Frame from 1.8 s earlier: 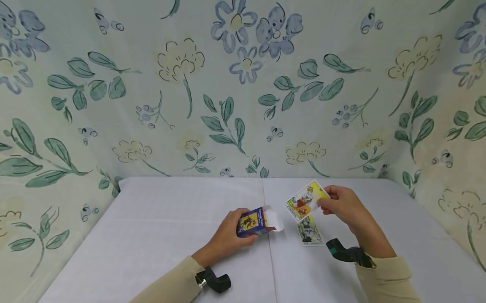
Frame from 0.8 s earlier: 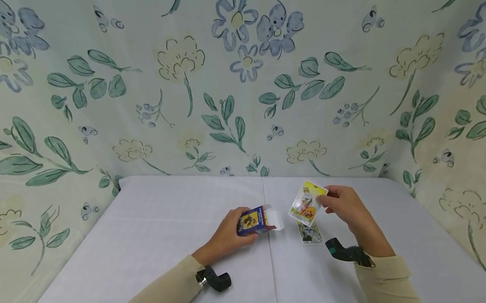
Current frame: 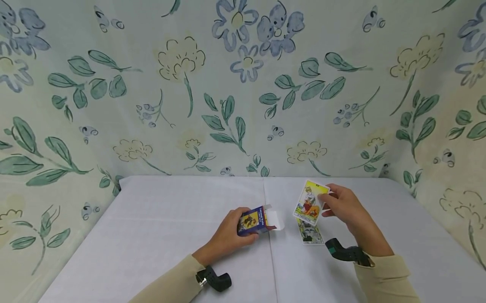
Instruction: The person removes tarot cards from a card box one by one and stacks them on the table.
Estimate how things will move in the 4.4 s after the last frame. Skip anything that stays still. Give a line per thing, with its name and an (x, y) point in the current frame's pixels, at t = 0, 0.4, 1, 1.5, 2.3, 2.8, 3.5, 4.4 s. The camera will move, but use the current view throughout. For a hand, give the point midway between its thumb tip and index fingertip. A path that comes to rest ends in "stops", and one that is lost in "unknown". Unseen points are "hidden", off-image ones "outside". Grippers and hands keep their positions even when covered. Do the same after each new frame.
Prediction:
yellow tarot card with woman and lion: (311, 203) (312, 204) (308, 207) (308, 209) (311, 218) (311, 221) stops
right hand: (322, 193) (322, 198) (320, 202) (320, 205) (323, 213) (323, 215) (321, 218) (321, 221)

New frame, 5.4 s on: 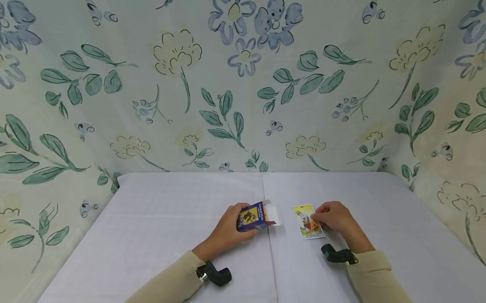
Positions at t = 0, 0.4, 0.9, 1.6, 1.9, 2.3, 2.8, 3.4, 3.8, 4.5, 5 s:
right hand: (320, 218) (321, 220) (321, 220) (322, 220) (322, 220) (322, 220) (314, 212) (289, 206) (281, 209) (274, 214) (272, 217)

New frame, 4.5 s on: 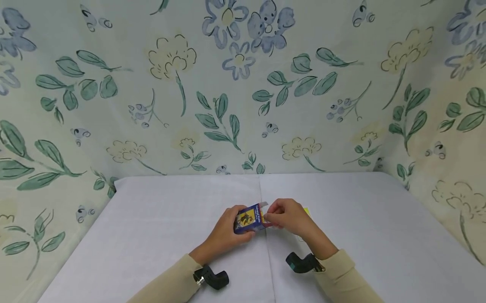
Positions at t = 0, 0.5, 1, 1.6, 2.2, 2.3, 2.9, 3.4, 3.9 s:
purple tarot card with red-robed figure: hidden hidden hidden (266, 215) (270, 214) (270, 213) (273, 212) (276, 210) (280, 209)
right hand: (271, 216) (269, 218) (270, 218) (276, 214) (282, 210) (283, 210) (286, 208) (292, 205) (298, 203)

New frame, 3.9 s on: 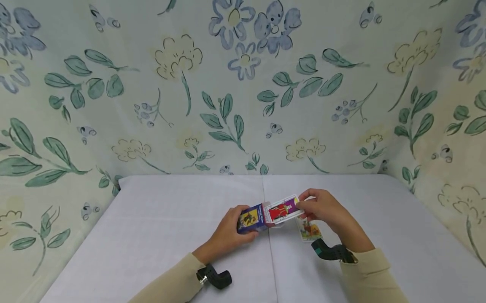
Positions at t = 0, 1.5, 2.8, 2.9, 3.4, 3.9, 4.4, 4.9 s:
purple tarot card with red-robed figure: (283, 210) (297, 198) (304, 198) (305, 198) (307, 200) (310, 202) (311, 206) (309, 209)
right hand: (302, 204) (318, 193) (321, 193) (322, 194) (322, 195) (322, 195) (321, 198) (321, 201)

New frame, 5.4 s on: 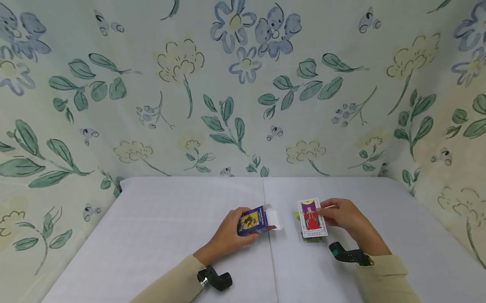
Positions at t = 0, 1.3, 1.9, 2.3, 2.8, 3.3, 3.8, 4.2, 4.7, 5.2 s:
right hand: (322, 209) (319, 215) (319, 216) (320, 217) stops

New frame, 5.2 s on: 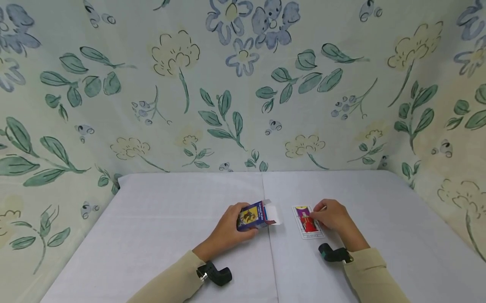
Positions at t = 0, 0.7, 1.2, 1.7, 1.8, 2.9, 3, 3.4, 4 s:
right hand: (319, 216) (320, 215) (314, 208) (301, 202) (300, 202) (280, 207) (279, 208) (275, 212) (273, 216)

